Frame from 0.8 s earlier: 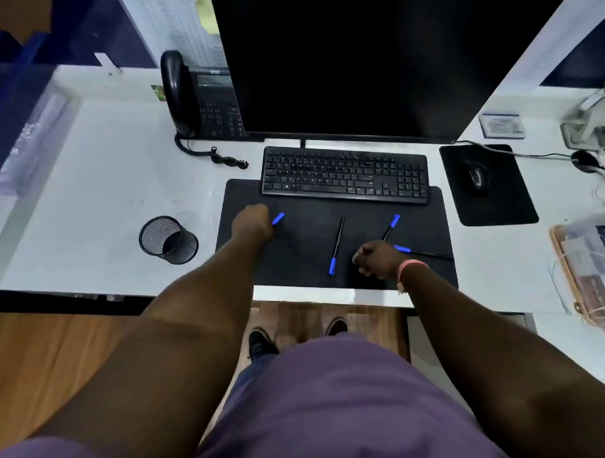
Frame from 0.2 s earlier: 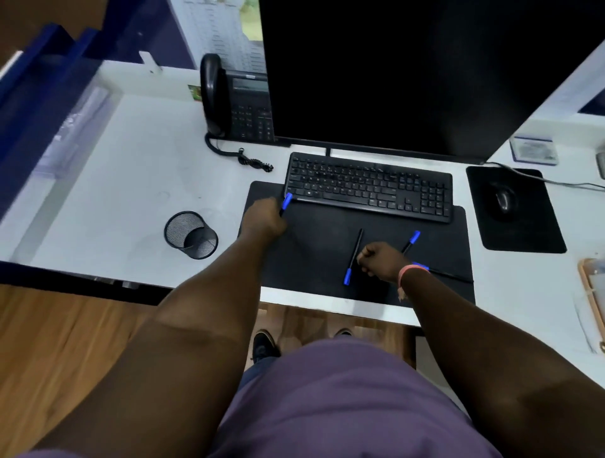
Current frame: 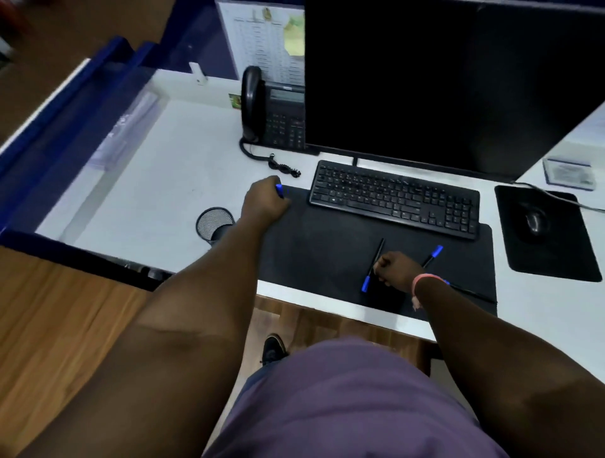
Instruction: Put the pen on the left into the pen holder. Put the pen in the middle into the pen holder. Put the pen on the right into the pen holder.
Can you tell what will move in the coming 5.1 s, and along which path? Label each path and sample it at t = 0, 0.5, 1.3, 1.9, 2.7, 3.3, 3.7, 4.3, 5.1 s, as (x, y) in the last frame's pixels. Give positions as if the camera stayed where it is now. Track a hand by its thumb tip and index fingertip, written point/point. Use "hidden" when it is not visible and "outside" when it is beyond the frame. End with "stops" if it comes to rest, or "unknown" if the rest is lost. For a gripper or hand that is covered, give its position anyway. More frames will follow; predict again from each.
black pen with blue cap: (281, 195) (203, 212) (216, 224) (219, 218) stops
black pen with blue cap: (373, 265) (373, 265) (373, 265) (373, 265) (377, 259) (274, 206) (209, 209) (210, 223) (216, 218)
left hand: (285, 204)/(278, 200) (202, 220)/(199, 217) (206, 205)/(193, 203) (307, 225)/(303, 227) (371, 277)/(361, 269) (273, 199)/(266, 202) (205, 198)/(201, 199) (201, 214)/(196, 212) (312, 208)/(309, 207)
right hand: (377, 272)/(380, 280) (385, 266)/(384, 274) (396, 271)/(394, 279) (428, 277)/(424, 282) (467, 283)/(467, 283) (393, 244)/(396, 231) (355, 242)/(358, 231) (371, 254)/(374, 247) (439, 271)/(443, 267)

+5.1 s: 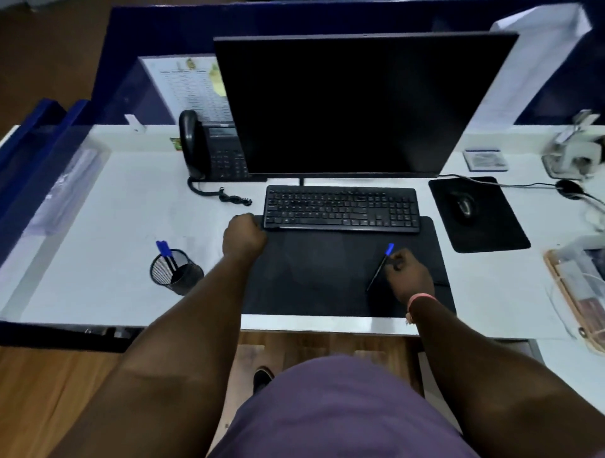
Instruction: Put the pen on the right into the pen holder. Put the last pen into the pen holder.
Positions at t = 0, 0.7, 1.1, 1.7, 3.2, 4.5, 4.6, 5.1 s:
black pen with blue cap: (380, 267) (380, 267) (391, 253) (328, 241) (181, 260) stops
black pen with blue cap: (419, 280) (419, 280) (419, 280) (419, 280) (419, 280) (401, 246) (381, 237) (211, 235)
left hand: (260, 233)/(258, 233) (378, 249)/(373, 250) (390, 249)/(385, 248) (336, 235)/(329, 233) (235, 232)/(236, 231) (377, 260)/(371, 258) (357, 250)/(353, 250) (191, 229)/(190, 231)
right hand: (389, 267)/(392, 262) (464, 275)/(463, 270) (478, 286)/(480, 282) (415, 275)/(415, 271) (366, 263)/(369, 263) (447, 264)/(445, 263) (430, 257)/(428, 256) (340, 251)/(340, 251)

